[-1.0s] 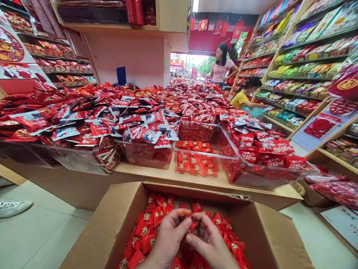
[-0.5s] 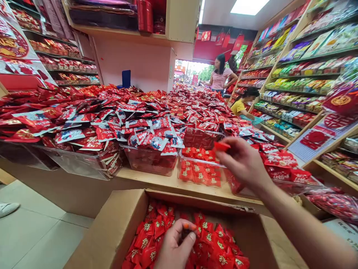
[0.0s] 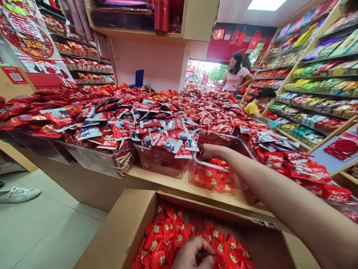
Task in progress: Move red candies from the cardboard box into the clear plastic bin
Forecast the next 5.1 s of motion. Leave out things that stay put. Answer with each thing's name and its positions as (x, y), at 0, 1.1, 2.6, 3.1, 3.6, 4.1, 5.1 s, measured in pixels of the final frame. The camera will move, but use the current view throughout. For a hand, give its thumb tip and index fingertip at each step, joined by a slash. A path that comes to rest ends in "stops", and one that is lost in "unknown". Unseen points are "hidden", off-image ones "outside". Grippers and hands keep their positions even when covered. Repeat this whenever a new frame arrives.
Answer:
red wrapped candy: hidden hidden (218, 242) (220, 239) (213, 240) (218, 243) (203, 156)
left hand: (211, 261)/(213, 257) (215, 268)/(213, 260) (214, 232)/(207, 227) (218, 241)/(212, 233) (220, 246)/(214, 242) (224, 254)/(214, 236) outside
right hand: (200, 161)/(200, 160) outside (229, 249)/(227, 225) (225, 265)/(214, 262) (220, 253)/(218, 240) (226, 245)/(223, 240) (206, 163)/(205, 161)

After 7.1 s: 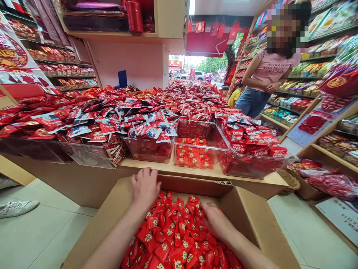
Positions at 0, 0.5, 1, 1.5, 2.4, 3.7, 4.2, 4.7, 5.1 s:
red wrapped candy: hidden hidden (200, 194) (197, 188) (191, 192) hidden hidden hidden hidden
red wrapped candy: hidden hidden hidden hidden hidden (192, 208) (197, 209) (191, 198) (187, 194)
open cardboard box: (178, 231) (184, 231) (188, 217) stops
left hand: (161, 183)/(161, 176) (156, 174)/(155, 174) (181, 181)/(182, 169) (192, 185)/(190, 182) (198, 200)/(193, 186) (193, 205)/(197, 198) (200, 208)/(195, 204) (193, 199)/(189, 191) (192, 197)/(186, 183)
right hand: (208, 219)/(201, 214) (216, 217)/(209, 210) (204, 201)/(201, 195) (204, 188)/(202, 190) (200, 196)/(197, 194) (208, 133)/(207, 133) unknown

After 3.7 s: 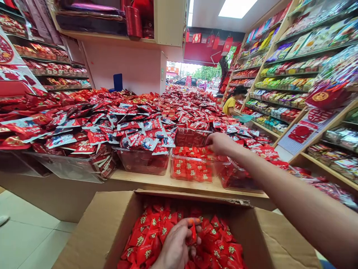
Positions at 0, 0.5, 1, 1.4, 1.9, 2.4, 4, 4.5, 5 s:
red wrapped candy: (193, 234) (199, 235) (192, 222) (188, 219) (193, 218) (196, 215) hidden hidden hidden
left hand: (194, 230)/(198, 221) (203, 236)/(196, 227) (195, 224)/(189, 212) (194, 223)/(186, 204) (189, 212)/(189, 213) (189, 213)/(188, 205) unknown

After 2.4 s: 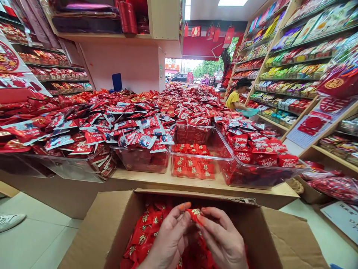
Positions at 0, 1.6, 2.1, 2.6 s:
right hand: (204, 228)/(196, 220) (202, 162)/(204, 160) (205, 151)/(206, 152) unknown

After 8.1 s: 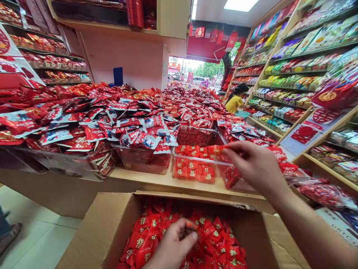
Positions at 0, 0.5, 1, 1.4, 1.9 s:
red wrapped candy: (217, 150) (211, 159) (203, 169) (197, 177) (193, 215)
left hand: (198, 234)/(195, 231) (200, 258)/(203, 254) (201, 262)/(204, 257) (188, 226)/(189, 204) (187, 218)/(187, 215)
right hand: (223, 153)/(221, 152) (206, 159)/(208, 158) (202, 156)/(204, 156) (200, 180)/(206, 183) (192, 217)/(186, 220)

